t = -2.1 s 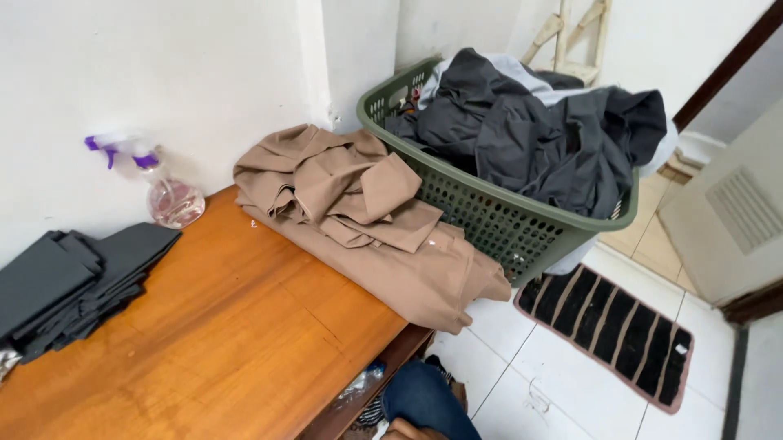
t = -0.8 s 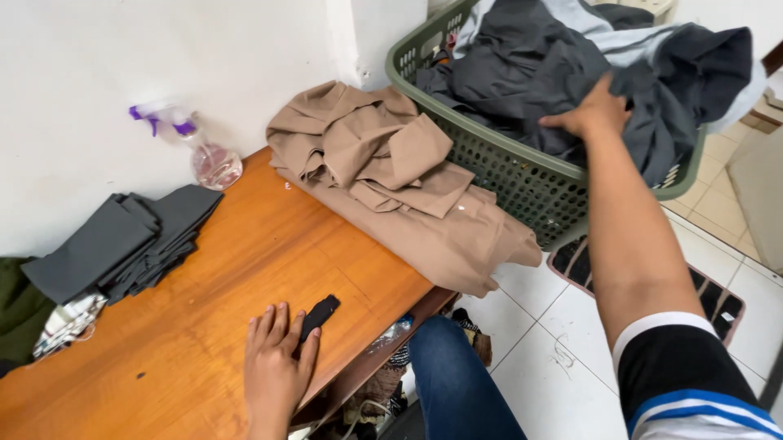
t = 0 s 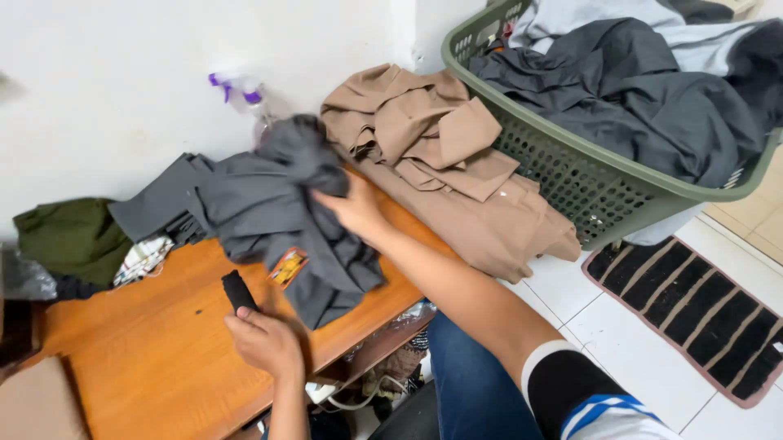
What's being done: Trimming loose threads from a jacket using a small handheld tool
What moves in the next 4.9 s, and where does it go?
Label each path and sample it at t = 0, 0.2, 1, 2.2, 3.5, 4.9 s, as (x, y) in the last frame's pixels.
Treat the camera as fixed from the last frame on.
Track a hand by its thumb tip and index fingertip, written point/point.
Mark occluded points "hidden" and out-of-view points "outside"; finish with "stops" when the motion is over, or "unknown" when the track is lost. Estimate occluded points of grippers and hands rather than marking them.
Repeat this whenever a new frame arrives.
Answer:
black thread snips: (240, 295) (237, 293) (246, 302) outside outside outside
gray jacket with patches: (291, 214) (308, 225) (387, 295) (368, 355) outside outside
left hand: (240, 311)/(252, 323) (257, 297)/(256, 297) (282, 297)/(253, 303) outside outside outside
right hand: (317, 196)/(321, 172) (390, 207)/(377, 219) (495, 336)/(501, 334) outside/(469, 391) outside outside

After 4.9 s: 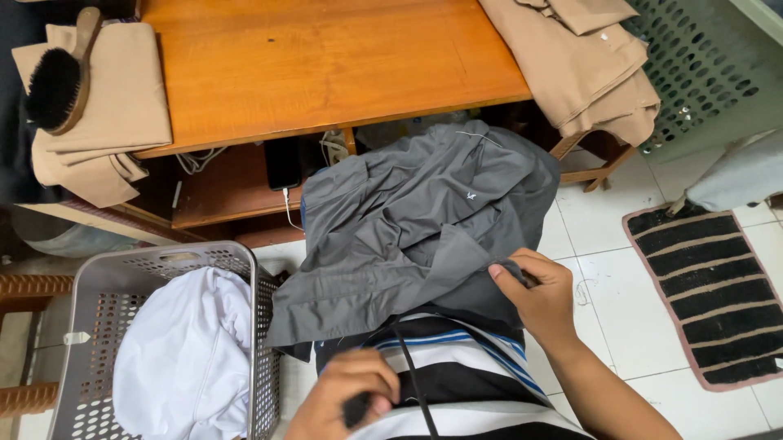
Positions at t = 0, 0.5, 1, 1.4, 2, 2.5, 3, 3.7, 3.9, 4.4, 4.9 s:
black thread snips: (356, 408) (412, 350) (380, 309) hidden hidden hidden hidden (161, 397) (116, 413) outside (377, 278)
gray jacket with patches: (416, 232) (425, 233) (528, 236) (477, 232) (474, 254) (470, 249) (470, 245) (422, 304) (396, 314) (400, 282) (417, 289)
left hand: (389, 401)/(390, 406) (409, 352)/(429, 301) (374, 310)/(382, 260) (400, 248)/(376, 216) (471, 367)/(509, 356) (464, 353)/(493, 341) (443, 350)/(478, 340) (179, 393)/(167, 366) (135, 414)/(115, 394) outside/(364, 437) (440, 327)/(395, 287)
right hand: (493, 267)/(505, 287) (665, 237)/(688, 231) (729, 181)/(758, 143) (538, 207)/(577, 164) (497, 313)/(507, 309) (471, 307)/(475, 301) (465, 302)/(463, 293) (613, 245)/(591, 251) (598, 256)/(584, 270) (454, 244)/(445, 240) (461, 287)/(438, 273)

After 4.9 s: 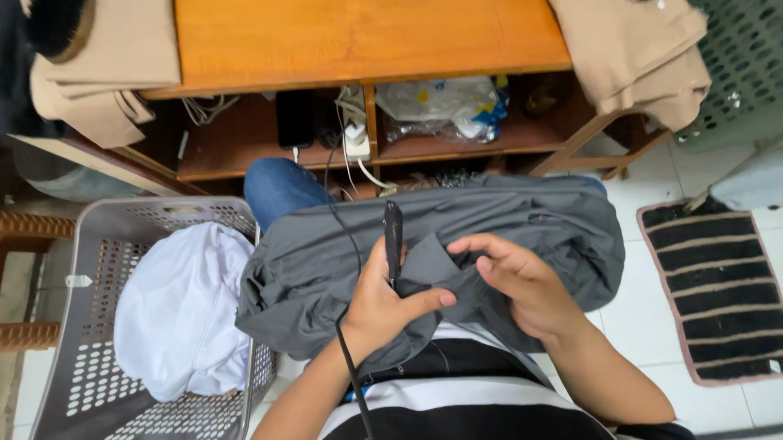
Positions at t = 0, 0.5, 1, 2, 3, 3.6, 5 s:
black thread snips: (393, 241) (387, 249) (394, 250) (498, 230) (501, 273) (515, 295) (484, 295)
gray jacket with patches: (434, 257) (432, 259) (438, 254) (434, 258) (435, 244) (423, 242) (424, 241)
left hand: (456, 297)/(411, 253) (432, 282)/(398, 272) (432, 276)/(423, 266) (449, 306)/(443, 246) (437, 302)/(418, 292) (427, 285)/(432, 267) (433, 299)/(416, 284)
right hand: (482, 257)/(458, 241) (478, 295)/(473, 264) (486, 258)/(479, 265) (483, 242)/(496, 222) (459, 277)/(460, 264) (476, 286)/(479, 297) (476, 302)/(478, 279)

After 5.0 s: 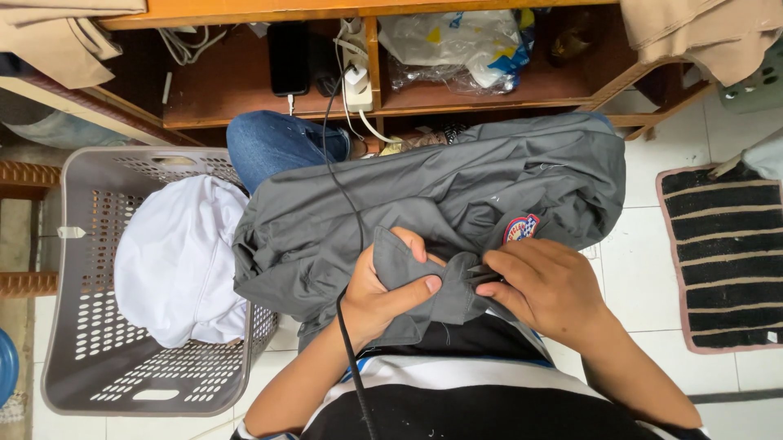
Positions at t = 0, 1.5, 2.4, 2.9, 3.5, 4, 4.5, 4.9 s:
black thread snips: (492, 276) (524, 291) (532, 280) (514, 272) hidden hidden hidden (522, 280)
left hand: (434, 279)/(417, 262) (428, 265)/(419, 240) (425, 253)/(421, 228) (418, 251)/(417, 245) (447, 280)/(417, 258) (448, 283)/(418, 258) (449, 282)/(419, 260) (443, 270)/(420, 255)
right hand: (482, 283)/(486, 259) (470, 315)/(481, 262) (483, 273)/(480, 265) (509, 278)/(496, 247) (478, 275)/(480, 264) (478, 275)/(471, 267) (478, 276)/(471, 270) (480, 283)/(484, 251)

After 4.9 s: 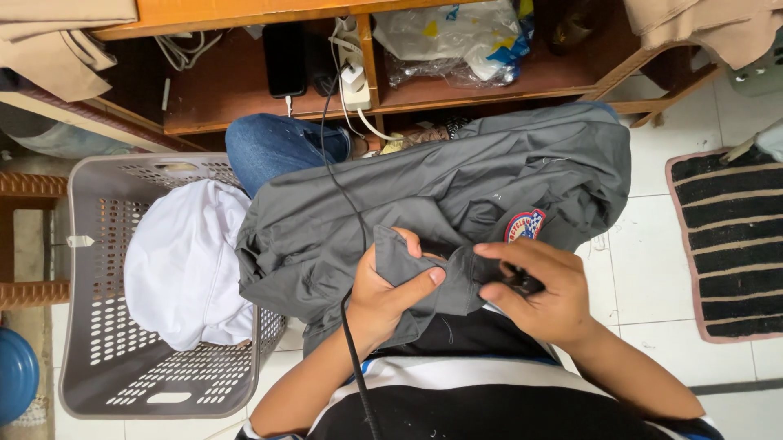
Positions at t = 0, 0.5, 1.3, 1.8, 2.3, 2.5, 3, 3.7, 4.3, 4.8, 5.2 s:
black thread snips: (520, 281) (502, 296) (495, 273) (475, 290) (469, 284) (482, 284) (515, 282) (483, 352) (464, 333) (507, 296) hidden
left hand: (441, 272)/(417, 257) (428, 263)/(412, 236) (446, 276)/(449, 283) (449, 281)/(443, 298) (449, 281)/(446, 298) (439, 283)/(434, 293) (452, 277)/(459, 248) (451, 286)/(414, 302) (436, 286)/(464, 265) (446, 274)/(451, 259) (454, 280)/(451, 267)
right hand: (477, 285)/(481, 252) (468, 282)/(468, 295) (510, 303)/(487, 254) (482, 291)/(482, 282) (478, 289)/(479, 281) (502, 281)/(501, 271) (479, 284)/(486, 276) (471, 313)/(473, 312) (447, 294)/(447, 292) (498, 315)/(487, 270) (476, 279)/(475, 265)

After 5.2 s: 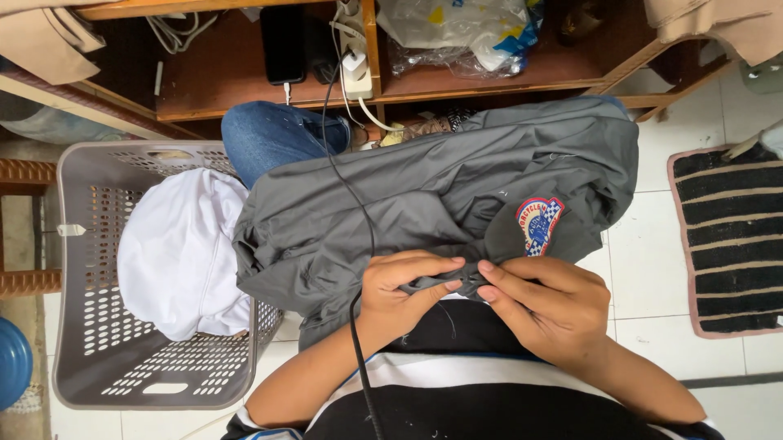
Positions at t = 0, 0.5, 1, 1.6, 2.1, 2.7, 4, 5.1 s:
black thread snips: hidden hidden hidden hidden hidden (517, 316) hidden (519, 286)
left hand: (461, 280)/(459, 267) (465, 284)/(459, 268) (461, 283)/(460, 270) (464, 285)/(461, 272) (466, 294)/(462, 272) (458, 304)/(462, 280) (465, 277)/(466, 273) (467, 279)/(465, 274)

